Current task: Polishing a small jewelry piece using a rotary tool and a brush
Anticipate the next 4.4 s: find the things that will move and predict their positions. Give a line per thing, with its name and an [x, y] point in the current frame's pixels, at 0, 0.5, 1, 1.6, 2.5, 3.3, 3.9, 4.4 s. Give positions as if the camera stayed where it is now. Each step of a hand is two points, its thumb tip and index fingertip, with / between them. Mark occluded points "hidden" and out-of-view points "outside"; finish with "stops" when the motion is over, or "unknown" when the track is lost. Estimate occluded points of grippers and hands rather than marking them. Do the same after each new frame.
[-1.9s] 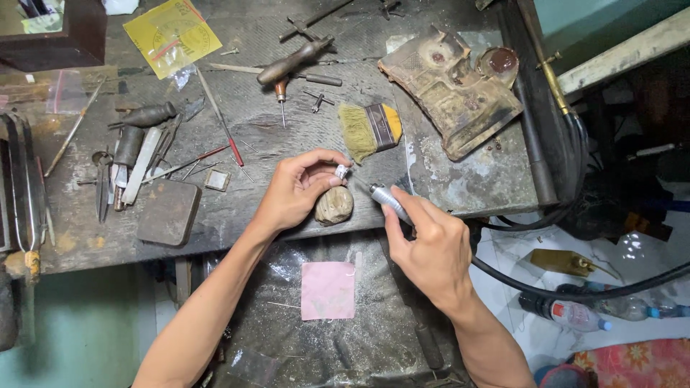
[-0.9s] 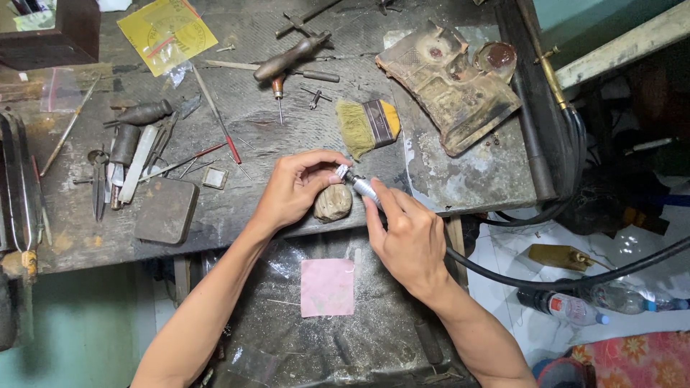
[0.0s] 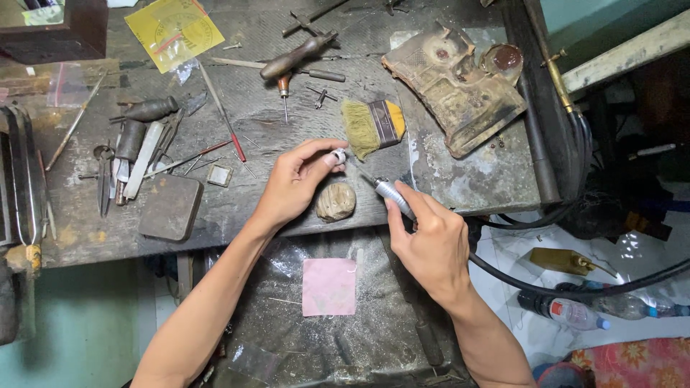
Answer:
small silver ring: [339, 156] [343, 166] [344, 172] [343, 173] [343, 170] [346, 170] [345, 172] [341, 168]
silver rotary tool handpiece with black cable: [395, 198] [387, 200] [373, 195] [373, 197] [391, 200] [379, 195] [376, 193] [381, 199]
left hand: [336, 161]/[345, 147] [343, 176]/[345, 153] [345, 179]/[349, 161] [346, 179]/[348, 162] [345, 178]/[347, 157] [345, 177]/[349, 160] [346, 178]/[349, 161] [343, 175]/[346, 154]
right hand: [391, 202]/[395, 187] [383, 204]/[386, 190] [372, 200]/[374, 186] [371, 203]/[373, 189] [388, 205]/[392, 192] [375, 201]/[377, 187] stops

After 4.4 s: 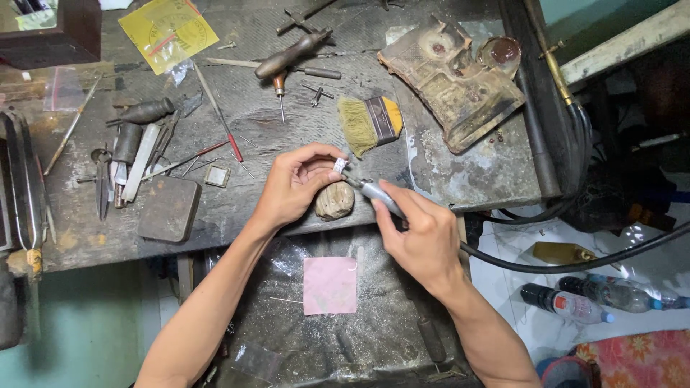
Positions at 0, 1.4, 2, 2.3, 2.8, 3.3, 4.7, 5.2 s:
silver rotary tool handpiece with black cable: [381, 196] [373, 194] [372, 193] [374, 192] [382, 198] [374, 192] [393, 190] [383, 193]
right hand: [375, 200]/[378, 186] [371, 200]/[373, 184] [371, 199]/[373, 184] [371, 199]/[373, 184] [381, 204]/[383, 189] [372, 198]/[376, 184] [389, 193]/[394, 176] [381, 197]/[380, 183]

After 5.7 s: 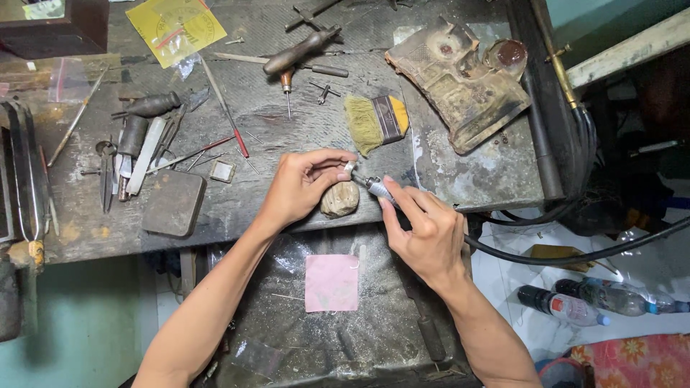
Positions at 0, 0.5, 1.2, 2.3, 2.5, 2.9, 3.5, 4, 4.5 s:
left hand: [349, 174]/[354, 156] [349, 173]/[354, 155] [350, 174]/[355, 158] [349, 174]/[350, 156] [346, 174]/[336, 164] [351, 175]/[346, 150] [348, 172]/[352, 150] [349, 175]/[353, 157] [349, 174]/[353, 158]

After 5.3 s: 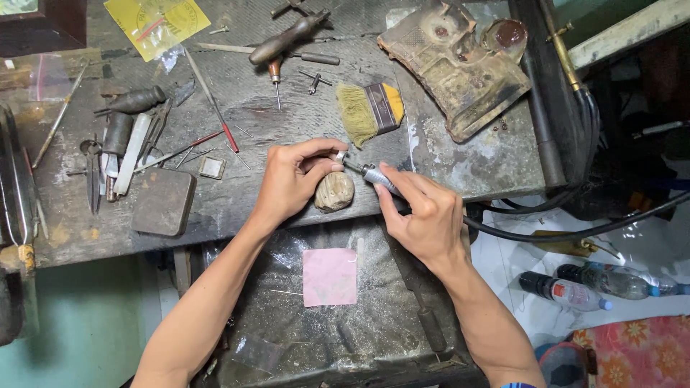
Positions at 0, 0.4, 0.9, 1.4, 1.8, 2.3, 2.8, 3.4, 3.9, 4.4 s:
small silver ring: [340, 156] [340, 157] [340, 157] [340, 157] [340, 158] [340, 158] [338, 154] [335, 150] [334, 152] [325, 145]
silver rotary tool handpiece with black cable: [381, 180] [382, 178] [382, 179] [381, 180] [381, 182] [380, 183] [395, 166] stops
left hand: [341, 165]/[344, 148] [341, 165]/[346, 149] [342, 164]/[346, 149] [341, 165]/[347, 150] [341, 164]/[347, 151] [341, 163]/[346, 149] [338, 163]/[339, 141] [339, 162]/[336, 156] [338, 162]/[336, 159] [323, 151]/[315, 145]
right hand: [380, 184]/[381, 170] [378, 184]/[379, 169] [379, 182]/[379, 169] [377, 184]/[378, 171] [377, 186]/[377, 172] [376, 186]/[376, 174] [391, 168]/[397, 155] stops

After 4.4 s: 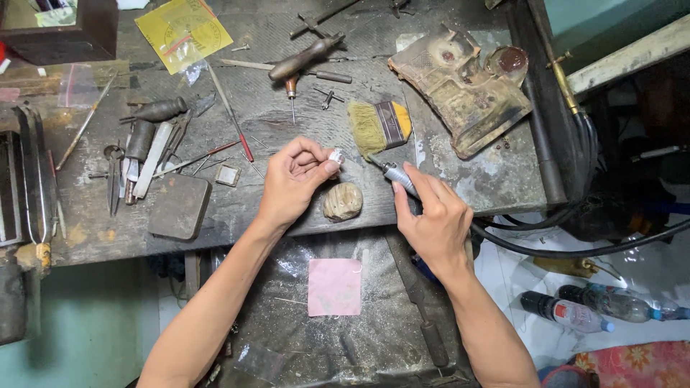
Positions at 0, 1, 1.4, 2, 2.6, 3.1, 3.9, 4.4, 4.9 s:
small silver ring: [336, 157] [342, 158] [355, 175] stops
silver rotary tool handpiece with black cable: [401, 180] [403, 178] [405, 177] [393, 189] [389, 189] stops
left hand: [334, 163]/[327, 158] [342, 165]/[342, 144] [349, 179]/[359, 164] stops
right hand: [398, 183]/[404, 169] [398, 181]/[405, 161] [404, 188]/[405, 166] [392, 195]/[390, 181] [389, 194]/[386, 181] [388, 192]/[386, 178] [389, 192]/[388, 178] [389, 191]/[388, 177] [388, 195]/[385, 182]

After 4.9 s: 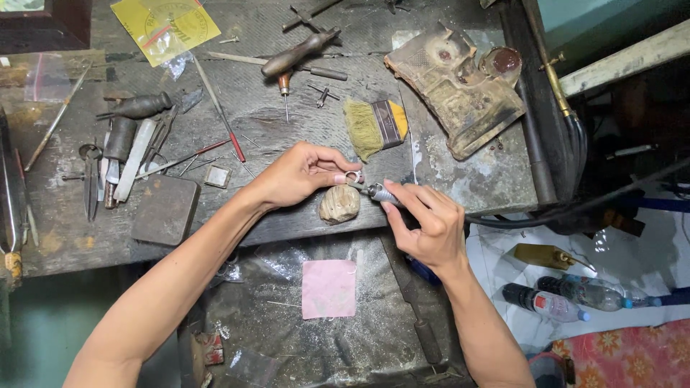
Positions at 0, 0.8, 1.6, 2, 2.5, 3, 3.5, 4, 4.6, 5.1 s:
silver rotary tool handpiece with black cable: [386, 195] [386, 195] [387, 193] [388, 192] [386, 197] [401, 192] [393, 195] stops
right hand: [387, 198]/[384, 185] [386, 198]/[384, 185] [386, 198]/[385, 184] [385, 197]/[386, 184] [383, 200]/[384, 187] [397, 196]/[402, 183] [389, 198]/[391, 184] stops

